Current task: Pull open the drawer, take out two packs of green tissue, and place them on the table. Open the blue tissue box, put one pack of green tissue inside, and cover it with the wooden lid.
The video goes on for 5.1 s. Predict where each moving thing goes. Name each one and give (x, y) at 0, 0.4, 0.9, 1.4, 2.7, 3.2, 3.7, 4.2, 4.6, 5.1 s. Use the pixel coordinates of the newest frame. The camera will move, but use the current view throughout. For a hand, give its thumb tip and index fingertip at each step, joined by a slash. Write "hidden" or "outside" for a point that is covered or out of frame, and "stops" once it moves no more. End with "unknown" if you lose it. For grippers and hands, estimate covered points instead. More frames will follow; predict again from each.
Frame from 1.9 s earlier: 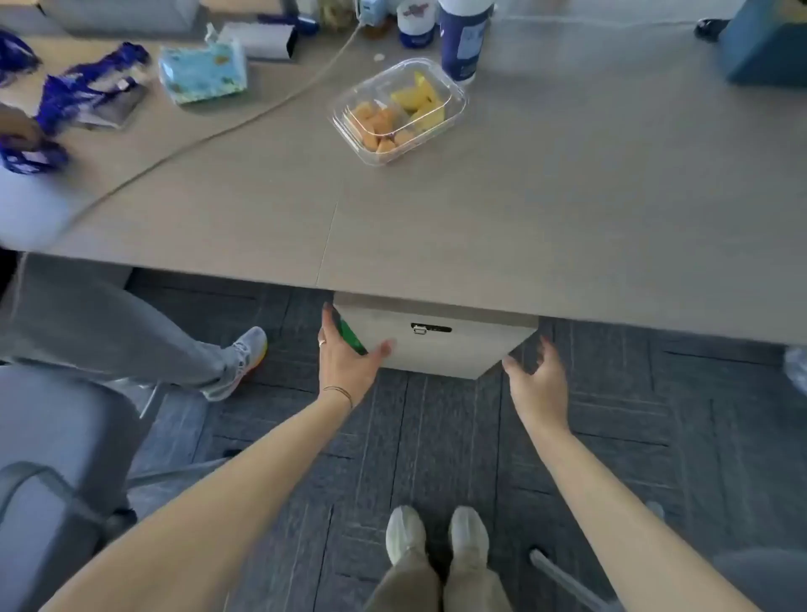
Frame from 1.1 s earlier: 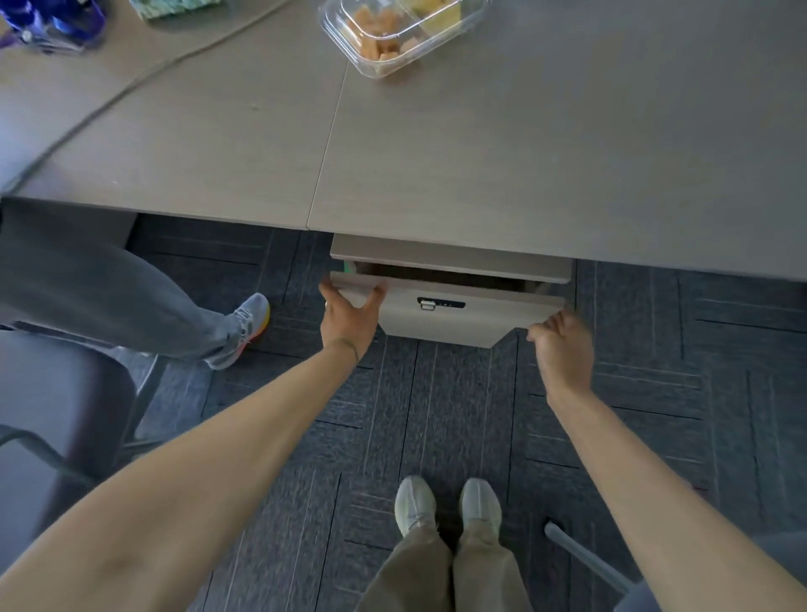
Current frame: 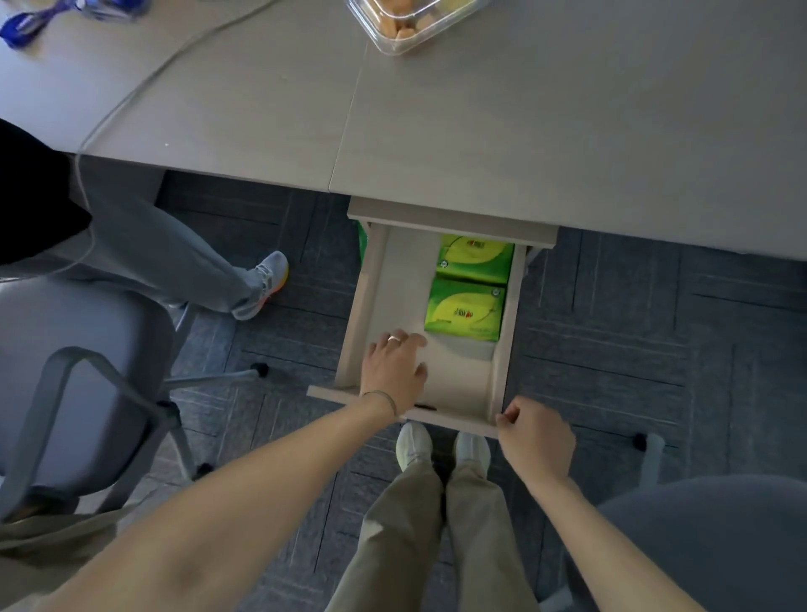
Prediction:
green tissue pack: (464, 309) (467, 316) (404, 347) (402, 356) (490, 116) (490, 92) (480, 83) (473, 94) stops
green tissue pack: (475, 257) (475, 257) (472, 262) (453, 292) (652, 16) outside (596, 30) stops
left hand: (422, 363)/(423, 341) (476, 350)/(486, 301) (407, 368)/(408, 325) (409, 385)/(405, 332) (507, 157)/(472, 32) (530, 93)/(483, 6) (566, 21)/outside outside outside outside
right hand: (500, 417)/(506, 429) (514, 349)/(507, 337) (453, 289)/(463, 252) (447, 323)/(455, 283) (627, 91)/outside (638, 27)/outside (617, 58)/outside outside outside outside

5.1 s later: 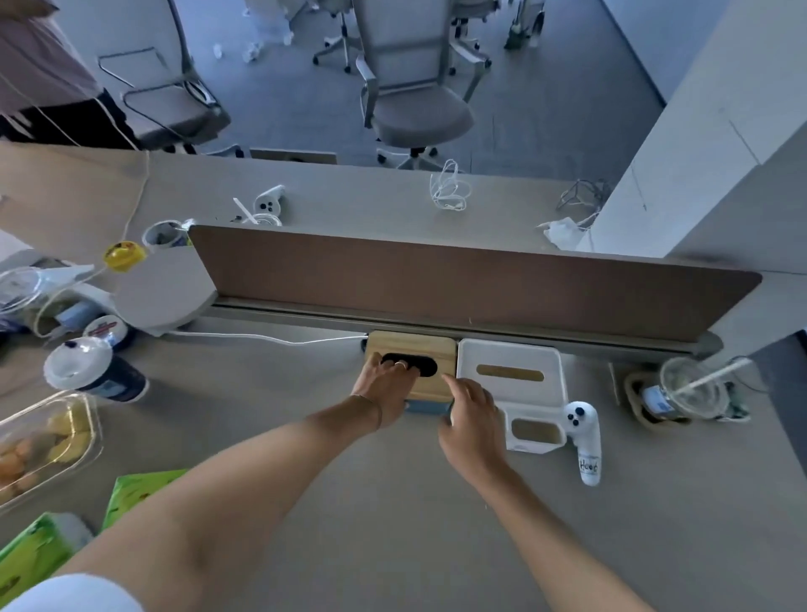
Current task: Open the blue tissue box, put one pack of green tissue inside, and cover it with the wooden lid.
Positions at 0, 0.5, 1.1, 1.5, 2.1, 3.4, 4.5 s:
blue tissue box: (416, 394) (370, 455) (350, 522) (344, 517) stops
wooden slotted lid: (410, 366) (367, 430) (353, 491) (350, 496) (385, 509) (490, 520) (493, 520)
left hand: (406, 398)/(411, 369) (363, 475)/(374, 437) (340, 546)/(334, 520) (347, 559)/(340, 527) (369, 582)/(370, 540) (489, 548)/(486, 500) (187, 515)/(161, 456)
right hand: (450, 418)/(447, 375) (399, 485)/(397, 439) (387, 547)/(385, 505) (361, 555)/(383, 509) (396, 574)/(416, 530) (519, 552)/(513, 507) (185, 509)/(186, 464)

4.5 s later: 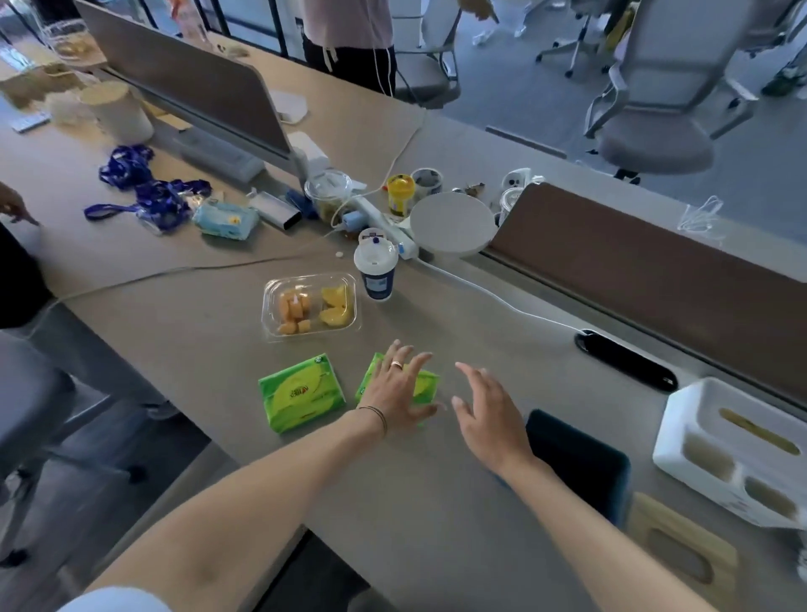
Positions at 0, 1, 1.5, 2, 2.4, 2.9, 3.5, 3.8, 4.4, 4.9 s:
green tissue pack: (398, 382) (446, 401) (565, 446) (559, 470) (552, 474) (561, 469) stops
wooden slotted lid: (681, 553) (681, 553) (681, 553) (681, 553) (681, 553) (681, 553) (679, 555) (693, 553) (673, 519) (576, 472)
left hand: (438, 405)/(426, 352) (436, 429)/(444, 361) (546, 479)/(577, 403) (520, 503)/(572, 431) (518, 494)/(549, 439) (612, 511)/(620, 463) (630, 574)/(677, 502) (663, 579)/(693, 510) (642, 558)/(661, 483) (548, 509)/(570, 431)
right hand: (457, 400)/(460, 367) (458, 437)/(468, 362) (580, 492)/(588, 410) (590, 522)/(592, 453) (562, 515)/(566, 468) (652, 519)/(647, 486) (738, 600)/(731, 561) (743, 611)/(734, 563) (688, 594)/(704, 490) (598, 531)/(603, 440)

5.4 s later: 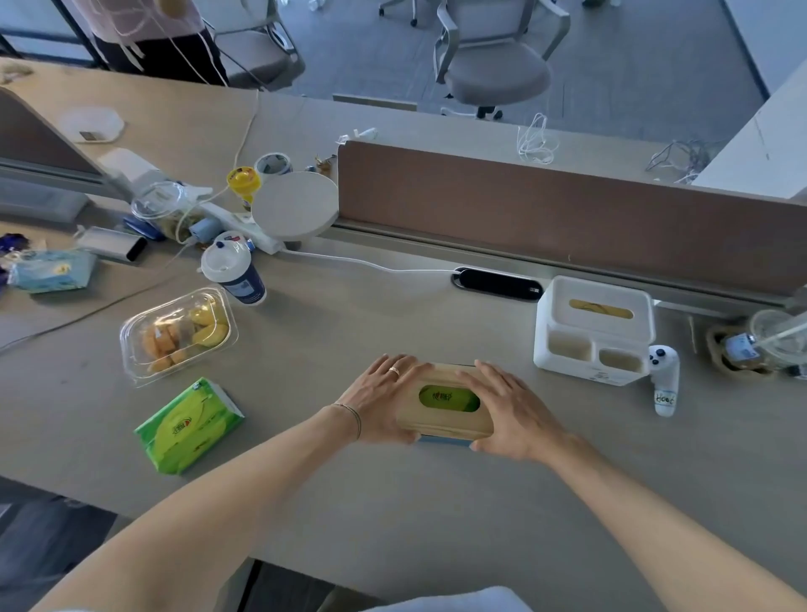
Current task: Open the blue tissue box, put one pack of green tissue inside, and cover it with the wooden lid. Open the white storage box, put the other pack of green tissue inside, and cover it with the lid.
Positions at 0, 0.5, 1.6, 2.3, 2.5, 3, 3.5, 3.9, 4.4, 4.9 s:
green tissue pack: (448, 399) (448, 399) (448, 399) (449, 398) (442, 387) (368, 283) (353, 272) (352, 262) stops
blue tissue box: (445, 420) (445, 420) (445, 420) (450, 416) (444, 406) (370, 306) (356, 291) (356, 285) stops
wooden slotted lid: (448, 400) (447, 400) (448, 399) (449, 398) (442, 388) (369, 284) (355, 273) (354, 263) stops
left hand: (420, 436)/(431, 364) (422, 437)/(435, 373) (422, 436)/(432, 386) (424, 400)/(396, 369) (424, 392)/(399, 363) (369, 302)/(343, 264) (346, 291)/(316, 248) (347, 282)/(329, 240) (511, 321)/(504, 278) (589, 317)/(563, 291)
right hand: (469, 445)/(462, 366) (470, 445)/(464, 388) (468, 435)/(475, 411) (470, 423)/(498, 391) (462, 418)/(488, 377) (369, 315)/(419, 265) (353, 294)/(397, 256) (368, 292)/(401, 249) (551, 350)/(573, 308) (632, 335)/(636, 306)

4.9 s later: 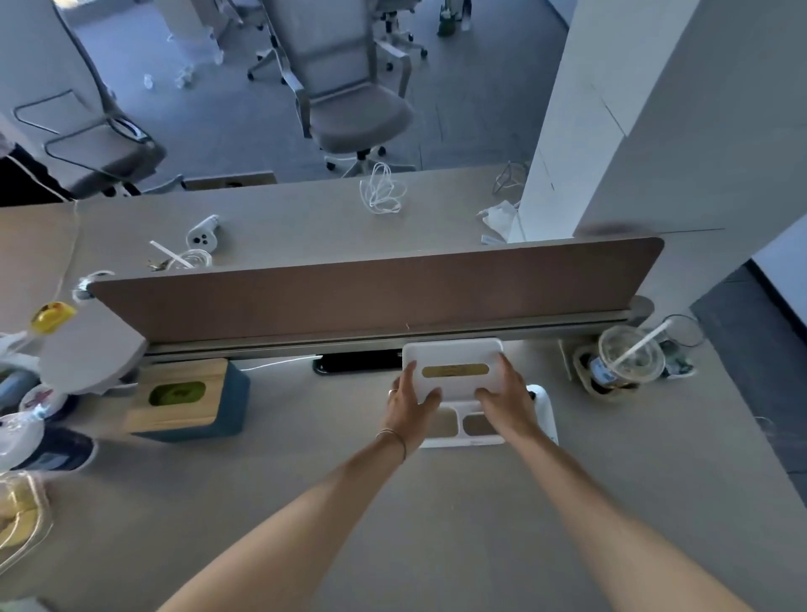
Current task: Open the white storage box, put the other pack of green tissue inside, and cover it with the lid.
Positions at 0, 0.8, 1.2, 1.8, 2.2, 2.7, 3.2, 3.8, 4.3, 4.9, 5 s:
white storage box: (455, 396) (371, 496) (338, 541) stops
white slotted lid: (455, 387) (373, 481) (343, 522) (350, 513) (350, 513) (343, 516) (379, 506) (519, 517) (497, 497) (505, 492) (505, 492)
left hand: (436, 391)/(411, 362) (344, 507)/(323, 457) (305, 558)/(287, 510) (302, 607)/(308, 604) (294, 605)/(310, 595) outside (317, 569)/(324, 572) (508, 566)/(508, 556) (481, 576)/(491, 574) (340, 607)/(341, 555) outside/(287, 569)
right hand: (484, 397)/(484, 361) (396, 507)/(401, 448) (362, 557)/(373, 489) (382, 600)/(372, 593) outside outside/(348, 602) (398, 554)/(393, 545) (569, 565)/(560, 558) (563, 591)/(552, 585) (388, 587)/(370, 536) (337, 602)/(316, 552)

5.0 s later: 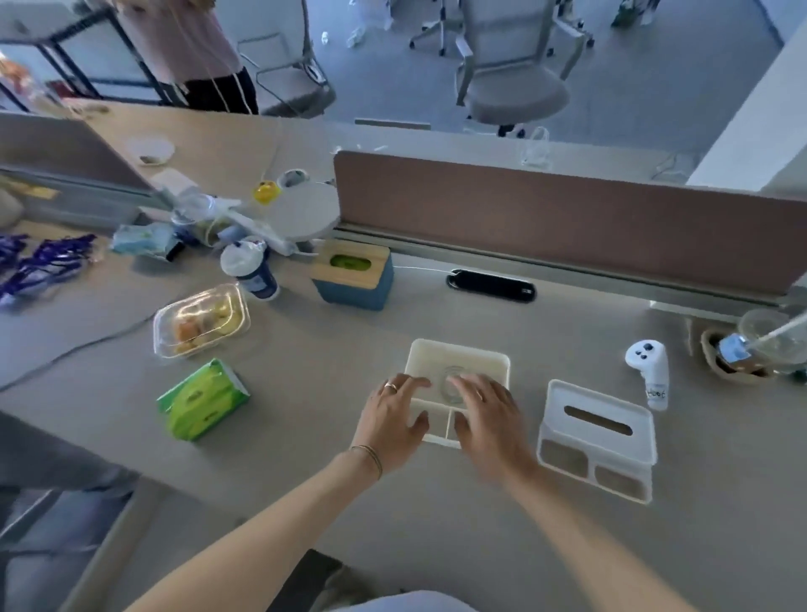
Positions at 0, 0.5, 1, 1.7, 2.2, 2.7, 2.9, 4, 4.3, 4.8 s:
green tissue pack: (203, 399) (203, 399) (226, 394) (275, 364) (422, 353) (457, 375) (455, 376) (444, 374) stops
white slotted lid: (598, 438) (598, 438) (598, 438) (598, 438) (598, 438) (598, 438) (598, 438) (583, 440) (587, 437) (510, 396)
left hand: (421, 417)/(429, 385) (241, 406)/(247, 381) (208, 421)/(190, 369) (257, 392)/(247, 328) (400, 381)/(416, 315) (432, 394)/(456, 337) (431, 392)/(454, 340) (571, 438)/(588, 421) (580, 432)/(597, 414) (480, 401)/(509, 377)
right hand: (461, 419)/(454, 381) (292, 396)/(273, 368) (244, 386)/(226, 364) (264, 391)/(257, 334) (423, 387)/(427, 324) (466, 406)/(467, 347) (466, 408)/(466, 351) (651, 476)/(648, 432) (644, 481)/(639, 434) (543, 429)/(541, 383)

